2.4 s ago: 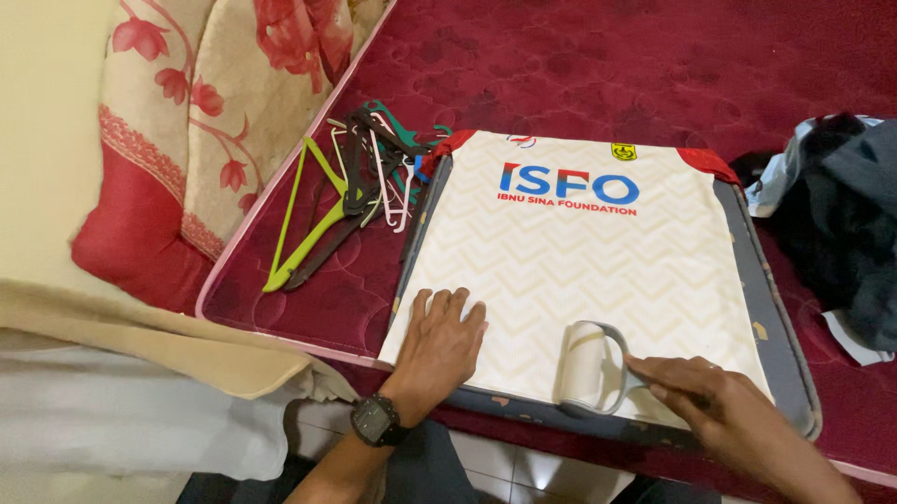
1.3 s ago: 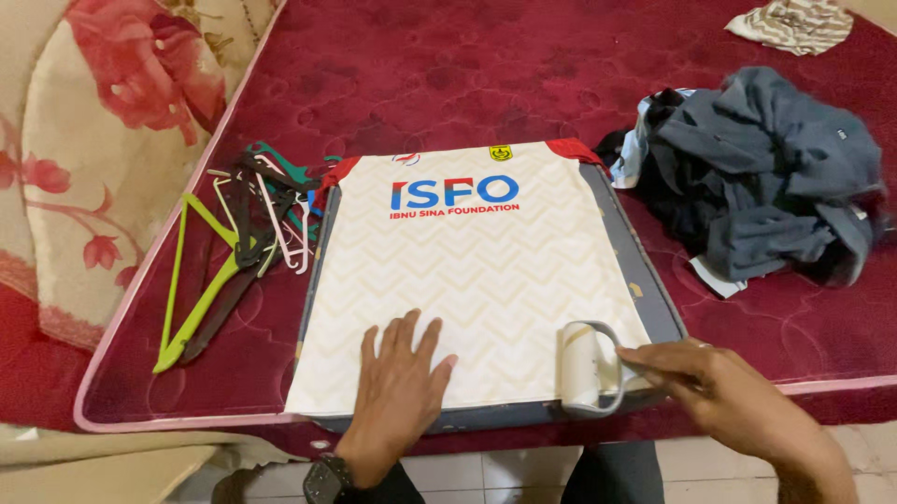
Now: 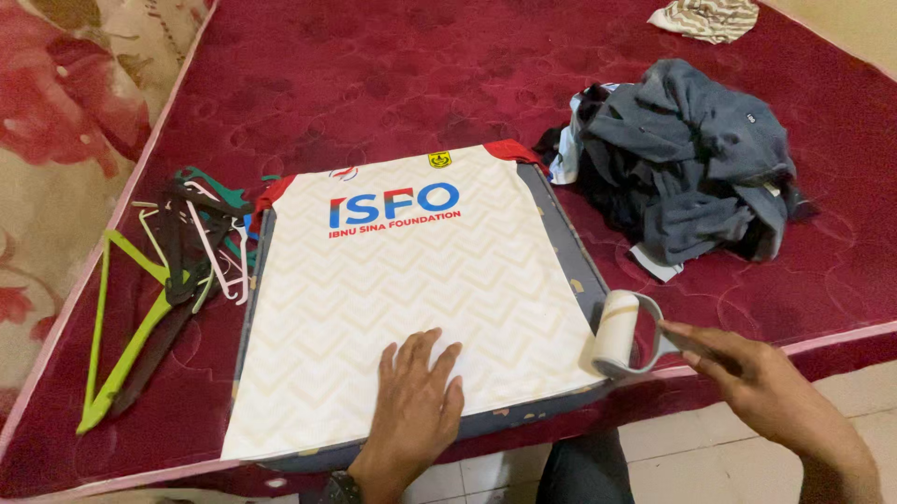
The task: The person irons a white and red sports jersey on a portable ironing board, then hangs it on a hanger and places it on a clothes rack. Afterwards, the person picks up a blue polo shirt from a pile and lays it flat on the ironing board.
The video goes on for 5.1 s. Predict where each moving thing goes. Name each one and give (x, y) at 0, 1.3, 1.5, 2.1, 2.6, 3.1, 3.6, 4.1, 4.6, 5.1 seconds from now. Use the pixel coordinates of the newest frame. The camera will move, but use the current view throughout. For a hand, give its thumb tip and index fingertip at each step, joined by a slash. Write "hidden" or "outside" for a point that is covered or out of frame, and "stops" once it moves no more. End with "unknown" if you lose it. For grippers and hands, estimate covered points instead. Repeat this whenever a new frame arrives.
gray-handled lint roller: (626, 333) (622, 289) (631, 301) stops
white and red sports jersey: (406, 294) (406, 294) (406, 294) (411, 298) (420, 324) (438, 340) (423, 343) (435, 337) (432, 346) (441, 367)
left hand: (457, 381)/(452, 347) (484, 369)/(479, 337) (383, 359)/(374, 331) (260, 380)/(259, 346) (263, 470)/(280, 409) (280, 501)/(288, 450) (306, 367)/(291, 328) (297, 356)/(287, 330) (282, 388)/(280, 361) (289, 447)/(281, 406)
right hand: (682, 355)/(668, 327) (624, 301)/(627, 290) (559, 321)/(576, 312) (567, 317)/(580, 311) (612, 379)/(624, 372) (652, 419)/(662, 407) (577, 321)/(586, 306) (576, 306)/(563, 287) (595, 345)/(581, 323) (619, 390)/(603, 364)

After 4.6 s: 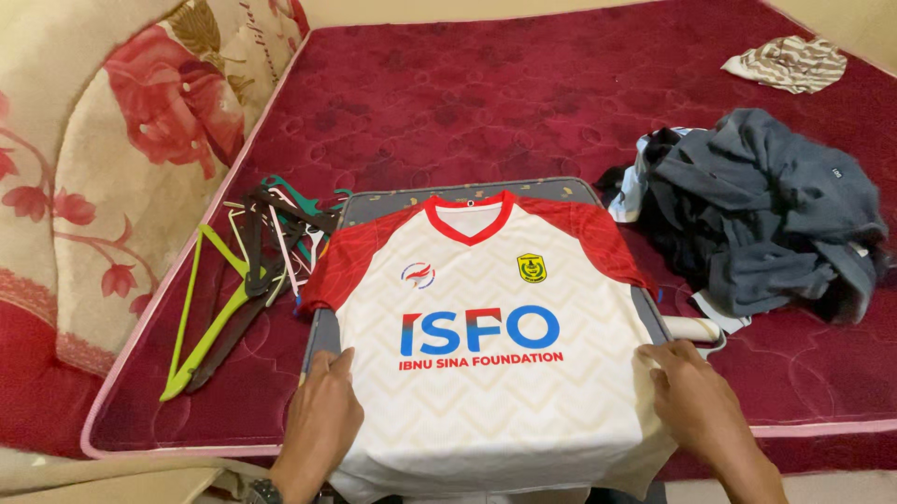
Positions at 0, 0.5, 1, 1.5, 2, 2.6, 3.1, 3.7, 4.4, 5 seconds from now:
white and red sports jersey: (484, 357) (488, 381) (494, 348) stops
dark wooden hanger: (285, 210) (285, 210) (285, 210) (285, 210) (285, 210) (300, 212) (278, 202) (212, 101) (427, 158) (536, 178)
left hand: (347, 377)/(347, 351) (347, 434)/(342, 395) (394, 372)/(375, 341) (380, 250)/(374, 250) (342, 225)/(341, 208) (329, 227)/(330, 226) (266, 212)/(270, 200) (186, 128)/(169, 87) (408, 193)/(396, 156) (472, 217)/(449, 193)
right hand: (658, 376)/(644, 351) (680, 427)/(664, 397) (570, 359)/(567, 329) (495, 328)/(490, 303) (514, 347)/(507, 315) (522, 343)/(515, 329) (505, 350)/(505, 318) (497, 336)/(492, 307) (502, 228)/(531, 187) (569, 207)/(574, 182)

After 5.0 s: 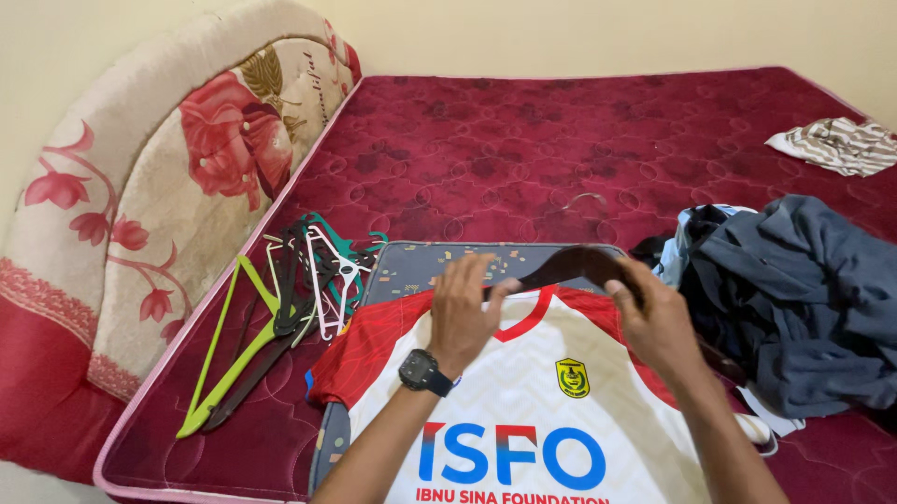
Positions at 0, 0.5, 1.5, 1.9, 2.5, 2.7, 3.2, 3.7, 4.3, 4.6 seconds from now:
white and red sports jersey: (512, 420) (509, 422) (514, 426) (509, 424) (512, 431) (513, 432) (511, 429) (514, 437) stops
dark wooden hanger: (586, 263) (623, 257) (527, 277) (467, 283) (471, 293) (473, 300) (470, 303) (470, 298) (449, 311) (433, 312)
left hand: (510, 284)/(488, 258) (462, 285)/(458, 285) (498, 289)/(496, 271) (447, 289)/(447, 279) (444, 296)/(443, 288) (448, 303)/(447, 285) (445, 302)/(440, 286) (442, 300)/(437, 286) (474, 298)/(433, 314) (462, 304)/(444, 294)
right hand: (611, 283)/(616, 258) (650, 283)/(657, 264) (547, 294)/(544, 274) (630, 288)/(618, 271) (542, 327)/(554, 318) (504, 337)/(518, 320) (583, 339)/(574, 331) (611, 336)/(623, 299) (601, 354)/(605, 311) (601, 364)/(590, 341)

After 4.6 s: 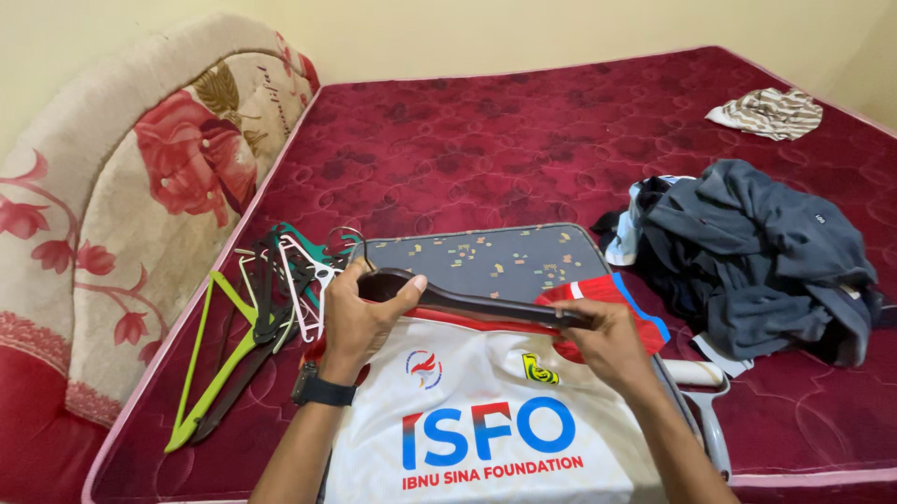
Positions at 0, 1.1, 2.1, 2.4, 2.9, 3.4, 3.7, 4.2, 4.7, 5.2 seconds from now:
white and red sports jersey: (486, 414) (489, 421) (486, 425) (487, 427) (487, 423) (486, 428) (477, 431) (478, 437) (501, 440) (525, 483)
dark wooden hanger: (388, 286) (381, 296) (367, 300) (368, 302) (368, 306) (372, 322) (437, 309) (460, 296) (511, 251) (528, 231)
left hand: (417, 279)/(401, 272) (413, 286)/(371, 299) (395, 291)/(352, 299) (399, 295)/(358, 300) (399, 298)/(358, 304) (401, 312)/(365, 320) (434, 275)/(412, 283) (471, 256)/(447, 264) (368, 319)/(374, 297) (398, 297)/(411, 271)
right hand: (559, 327)/(547, 308) (556, 349)/(547, 346) (553, 340)/(533, 334) (558, 341)/(543, 330) (554, 333)/(552, 331) (556, 322)/(552, 320) (530, 303)/(525, 291) (463, 298)/(455, 288) (541, 258)/(532, 243) (569, 248)/(558, 219)

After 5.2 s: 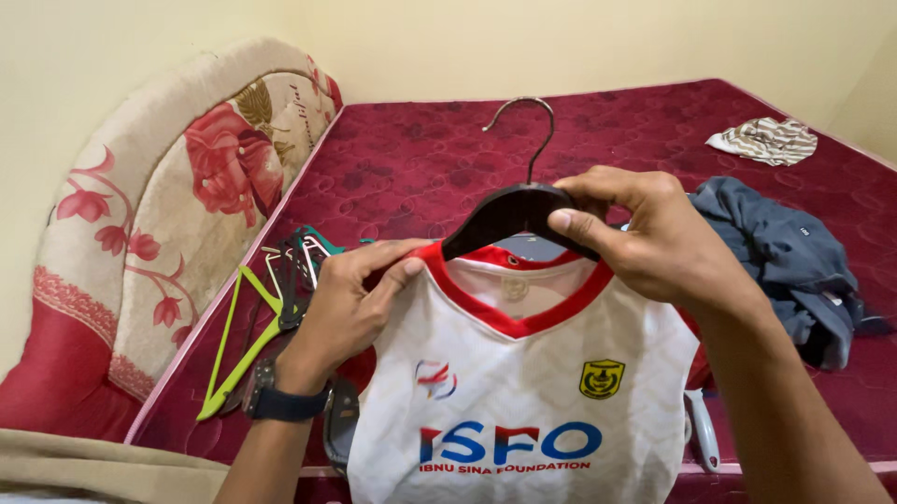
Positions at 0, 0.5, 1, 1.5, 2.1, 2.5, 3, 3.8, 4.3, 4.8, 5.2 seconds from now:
white and red sports jersey: (514, 409) (547, 403) (544, 438) (488, 448) outside outside outside outside outside outside outside
dark wooden hanger: (523, 209) (559, 182) (538, 216) (475, 233) (363, 321) (208, 394) outside hidden hidden hidden hidden
left hand: (417, 260)/(428, 242) (408, 247)/(410, 236) (431, 294)/(425, 269) (359, 321)/(349, 299) (211, 493)/(194, 444) outside outside unknown
right hand: (553, 219)/(547, 200) (602, 195)/(587, 172) (582, 230)/(566, 200) (616, 311)/(605, 297) (549, 340)/(540, 317) (466, 362)/(444, 341) (326, 400)/(312, 363) outside outside outside outside

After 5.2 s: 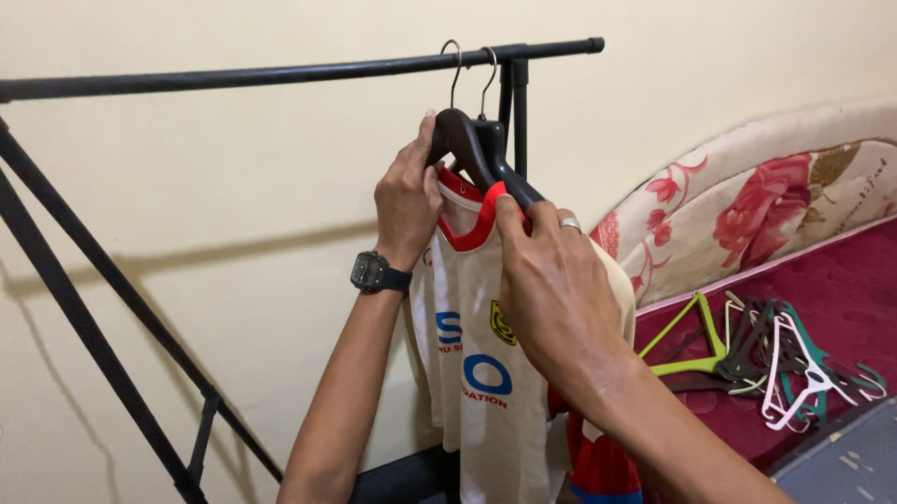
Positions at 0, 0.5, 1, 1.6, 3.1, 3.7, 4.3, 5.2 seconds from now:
white and red sports jersey: (484, 357) (483, 350) (530, 253) hidden hidden hidden hidden hidden
dark wooden hanger: (455, 133) (448, 134) (537, 155) hidden hidden hidden hidden hidden
left hand: (431, 166)/(426, 109) (423, 173)/(406, 119) (591, 288)/(591, 255) outside unknown
right hand: (534, 263)/(516, 199) (532, 279)/(518, 218) (665, 379)/(674, 308) outside unknown

